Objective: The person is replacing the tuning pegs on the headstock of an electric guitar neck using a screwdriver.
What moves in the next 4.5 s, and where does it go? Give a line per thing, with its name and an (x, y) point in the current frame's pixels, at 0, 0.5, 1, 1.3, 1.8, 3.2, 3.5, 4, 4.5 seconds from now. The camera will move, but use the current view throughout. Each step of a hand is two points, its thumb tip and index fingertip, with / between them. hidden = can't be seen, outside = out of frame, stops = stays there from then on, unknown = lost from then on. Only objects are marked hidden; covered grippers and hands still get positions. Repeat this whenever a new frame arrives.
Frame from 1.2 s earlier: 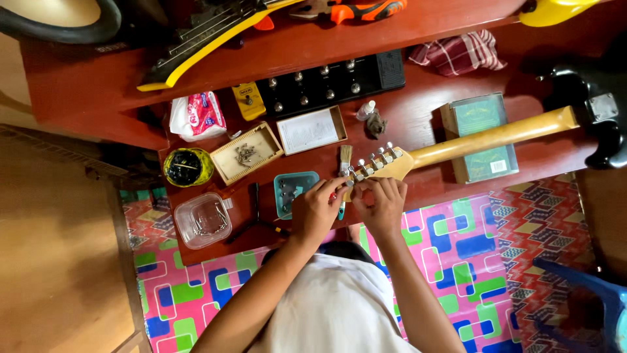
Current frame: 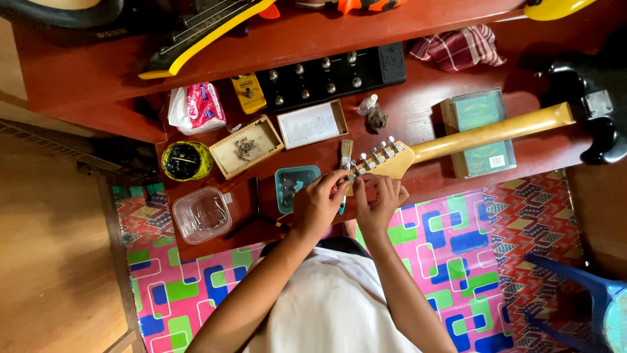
right hand: (356, 177)/(362, 184) (358, 184)/(359, 182) (354, 182)/(361, 186) (353, 183)/(360, 182) (358, 184)/(360, 182) (406, 171)/(395, 176) (407, 173)/(396, 178) (404, 174)/(392, 177) (399, 172)/(391, 174)

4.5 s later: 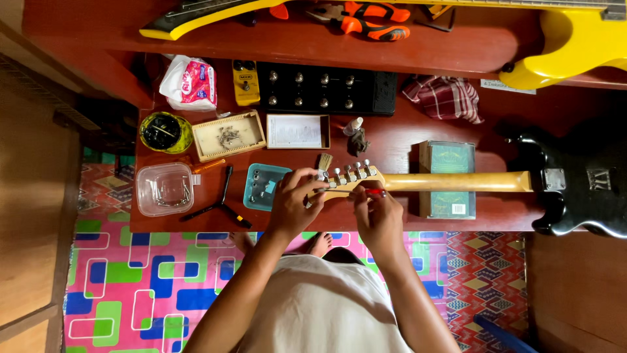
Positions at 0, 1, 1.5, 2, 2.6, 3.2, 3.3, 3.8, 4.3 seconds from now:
red-handled screwdriver: (359, 191) (350, 181) (345, 182) (348, 181) (354, 181) (357, 181) (358, 183) (361, 182) (353, 178)
left hand: (322, 195)/(327, 186) (359, 187)/(366, 177) (354, 186)/(358, 177) (357, 188)/(363, 176) (360, 189)/(367, 175) (365, 186)/(367, 173) (365, 186)/(368, 176) (363, 186)/(371, 173) (359, 181)/(365, 173)
right hand: (366, 190)/(358, 192) (351, 183)/(354, 178) (344, 188)/(348, 179) (340, 191)/(342, 180) (342, 199)/(346, 183) (348, 195)/(352, 186) (352, 191)/(356, 182) (350, 191)/(354, 181) (345, 190)/(349, 178)

